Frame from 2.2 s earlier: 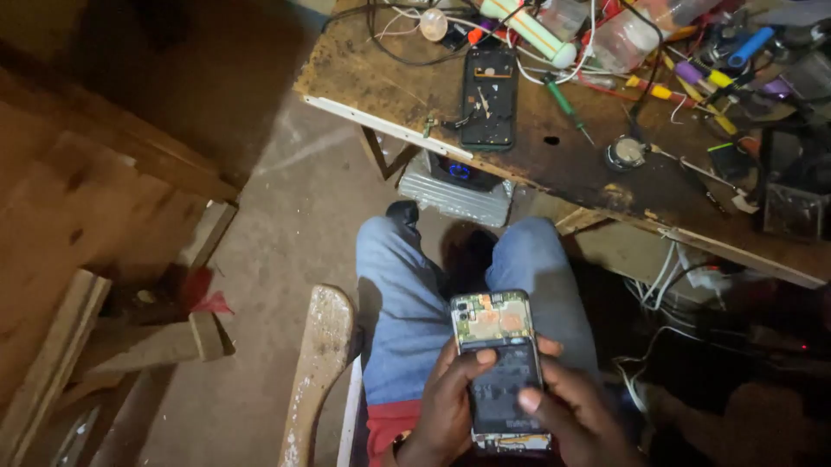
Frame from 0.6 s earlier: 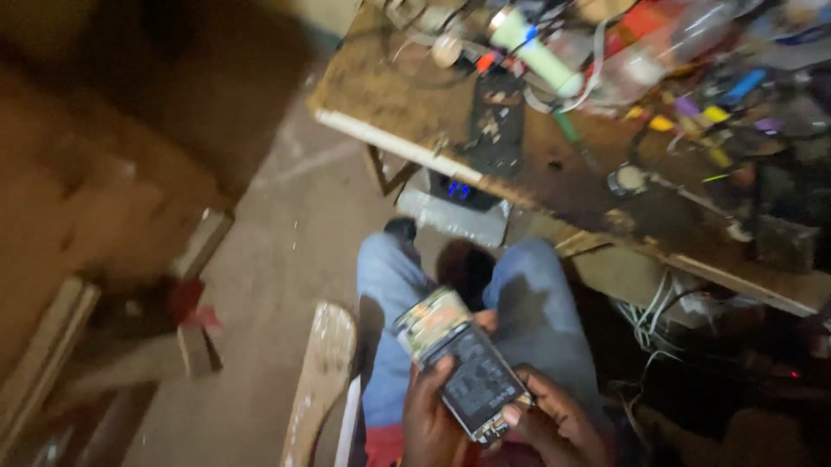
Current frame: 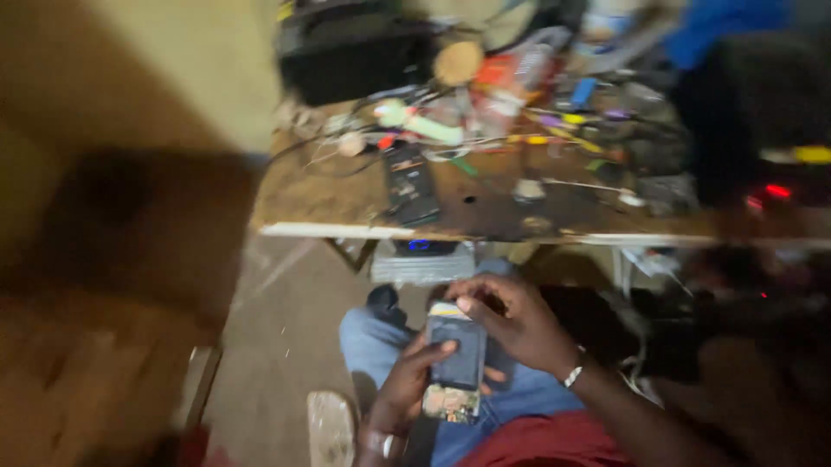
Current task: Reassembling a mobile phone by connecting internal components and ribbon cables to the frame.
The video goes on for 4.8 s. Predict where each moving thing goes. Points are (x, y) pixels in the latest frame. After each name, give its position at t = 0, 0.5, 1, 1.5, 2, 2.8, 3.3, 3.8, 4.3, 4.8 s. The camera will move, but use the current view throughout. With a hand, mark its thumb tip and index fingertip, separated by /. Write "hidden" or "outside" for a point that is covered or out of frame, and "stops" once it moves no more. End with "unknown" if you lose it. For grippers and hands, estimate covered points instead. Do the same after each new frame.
opened phone frame with circuit board: (454, 362) (384, 311) (399, 346) (391, 306) (393, 262) (399, 245) (396, 244) (401, 246) (417, 260) (412, 250)
flat black phone battery: (456, 353) (380, 302) (398, 336) (390, 298) (392, 255) (399, 239) (393, 237) (401, 240) (413, 255) (409, 246)
left hand: (454, 350)/(469, 322) (367, 289)/(370, 240) (355, 315)/(395, 270) (351, 269)/(387, 230) (359, 233)/(389, 204) (365, 215)/(398, 191) (360, 218)/(382, 196) (369, 218)/(399, 196) (387, 231)/(415, 214) (384, 218)/(413, 198)
right hand: (468, 305)/(466, 304) (781, 380)/(757, 356) (438, 358)/(426, 318) (405, 274)/(397, 265) (404, 235)/(390, 222) (424, 219)/(406, 207) (414, 231)/(400, 209) (431, 227)/(409, 211) (396, 214)/(389, 205) (392, 215)/(387, 211)

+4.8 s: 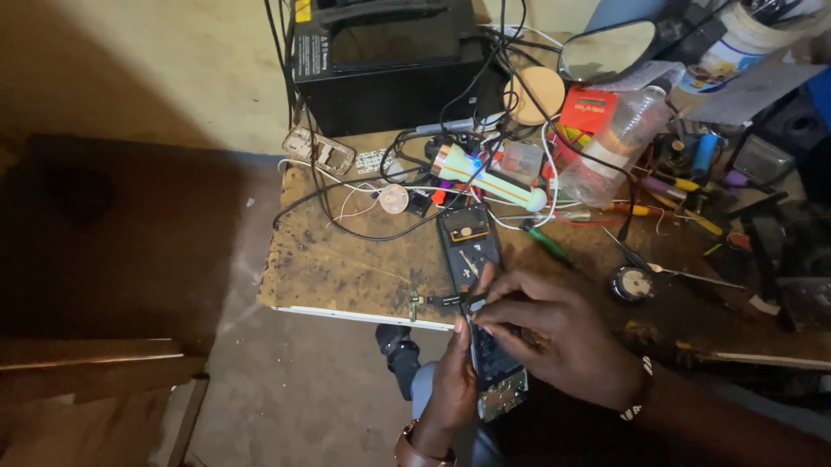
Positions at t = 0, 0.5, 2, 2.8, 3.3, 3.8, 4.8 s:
flat black phone battery: (491, 354) (492, 355) (496, 355) (475, 348) (488, 357) (489, 355) (496, 359)
left hand: (458, 316)/(488, 277) (462, 316)/(491, 275) (468, 327)/(500, 319) (457, 327)/(460, 292) (461, 314)/(484, 283) (470, 331)/(480, 302) (479, 333)/(491, 303)
right hand: (483, 330)/(474, 322) (484, 331)/(480, 322) (508, 335)/(507, 332) (496, 335)/(462, 311) (480, 327)/(478, 321) (509, 331)/(489, 321) (511, 320)/(506, 330)

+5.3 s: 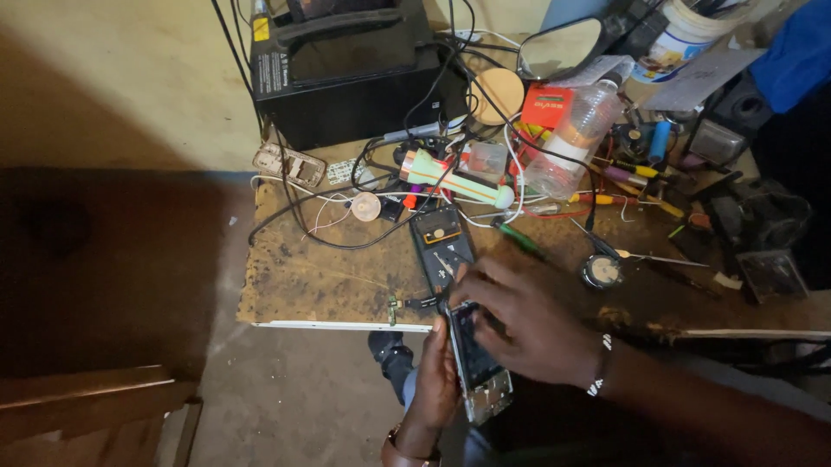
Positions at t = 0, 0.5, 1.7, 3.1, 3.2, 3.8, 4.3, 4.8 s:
opened phone frame with circuit board: (478, 359) (484, 361) (483, 358) (401, 330) (399, 330) (419, 332) (375, 326) (370, 328)
flat black phone battery: (475, 344) (482, 343) (507, 346) (506, 281) (505, 276) (519, 287) stops
green-handled screwdriver: (522, 241) (522, 241) (522, 241) (522, 241) (522, 241) (522, 241) (522, 241) (523, 216)
left hand: (440, 319)/(479, 296) (472, 354)/(468, 371) (473, 365)/(469, 288) (363, 334)/(373, 265) (365, 334)/(378, 273) (405, 335)/(396, 263) (351, 334)/(350, 264) (332, 330)/(351, 268)
right hand: (477, 320)/(453, 308) (455, 315)/(460, 315) (501, 312)/(469, 295) (529, 294)/(526, 297) (527, 294)/(509, 285) (678, 250)/(676, 244) (538, 238)/(562, 251) (522, 235)/(526, 222)

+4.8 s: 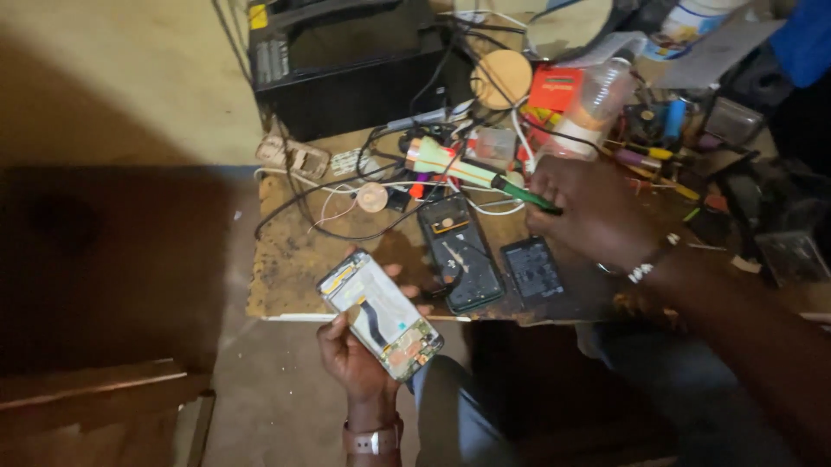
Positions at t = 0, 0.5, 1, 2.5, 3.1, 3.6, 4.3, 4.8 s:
opened phone frame with circuit board: (379, 315) (401, 321) (406, 321) (471, 337) (477, 338) (467, 335) (457, 332) (427, 323)
green-handled screwdriver: (532, 198) (492, 232) (492, 200) (460, 295) (461, 308) (474, 265) (531, 188) (494, 232)
left hand: (342, 318)/(358, 256) (347, 313)/(395, 261) (358, 308)/(401, 247) (430, 329)/(451, 300) (446, 322)/(457, 309) (434, 298)/(497, 298) (413, 298)/(449, 245) (383, 295)/(407, 241)
right hand: (531, 219)/(536, 204) (479, 246)/(482, 238) (467, 214)/(467, 194) (436, 307)/(441, 284) (445, 303)/(445, 294) (436, 292)/(445, 278) (494, 196)/(484, 200) (466, 249)/(461, 240)

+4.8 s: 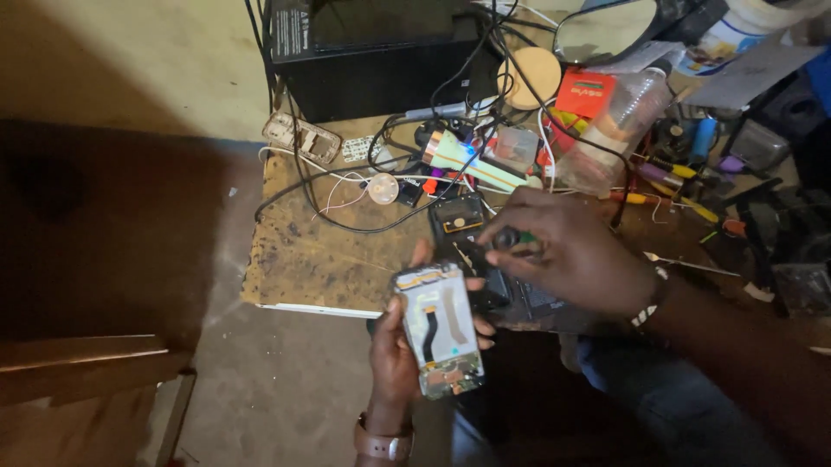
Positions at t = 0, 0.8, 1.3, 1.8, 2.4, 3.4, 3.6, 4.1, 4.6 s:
opened phone frame with circuit board: (439, 330) (456, 336) (455, 334) (444, 331) (386, 310) (389, 312) (389, 312) (425, 328) (451, 342)
green-handled screwdriver: (519, 240) (495, 282) (493, 314) (497, 289) (506, 259) (508, 245) (503, 247) (561, 186) (536, 227)
small black phone speaker module: hidden hidden hidden hidden hidden (469, 244) (471, 244) (507, 207) (477, 255)
left hand: (397, 297)/(422, 240) (420, 301)/(449, 244) (419, 295)/(443, 247) (429, 301)/(432, 254) (366, 288)/(343, 235) (370, 288)/(351, 236) (370, 289)/(352, 235) (411, 299)/(409, 238) (444, 313)/(453, 251)
right hand: (489, 256)/(483, 245) (470, 298)/(468, 286) (476, 325)/(469, 319) (471, 301)/(469, 294) (491, 282)/(495, 250) (494, 262)/(493, 242) (497, 259)/(488, 242) (515, 201)/(512, 197) (487, 251)/(481, 240)

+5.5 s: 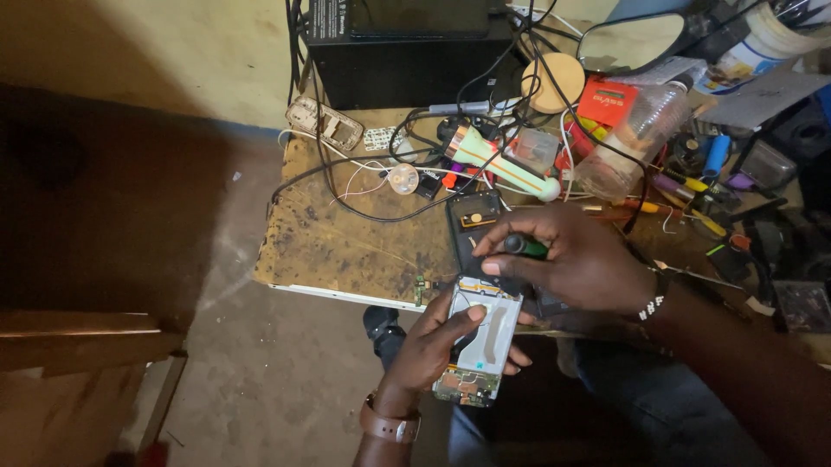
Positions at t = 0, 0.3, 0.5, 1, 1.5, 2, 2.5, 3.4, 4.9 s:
opened phone frame with circuit board: (478, 341) (478, 343) (478, 343) (477, 341) (475, 342) (469, 336) (462, 332) (387, 300) (404, 307)
green-handled screwdriver: (528, 246) (522, 256) (516, 264) (510, 267) (500, 273) (516, 261) (517, 265) (602, 212) hidden
small black phone speaker module: (488, 270) (481, 278) (482, 285) (478, 284) (471, 282) (466, 279) (465, 259) (562, 226) hidden
left hand: (481, 308)/(504, 275) (482, 308)/(506, 279) (482, 309)/(500, 271) (482, 308)/(500, 282) (457, 291)/(492, 286) (445, 284)/(486, 270) (423, 284)/(470, 258) (337, 281)/(370, 232) (372, 272)/(410, 249)
right hand: (484, 269)/(477, 256) (481, 279)/(475, 266) (477, 283)/(470, 272) (474, 288)/(465, 272) (468, 293)/(462, 274) (487, 292)/(478, 264) (489, 278)/(487, 257) (587, 224)/(605, 235) (479, 253)/(482, 243)

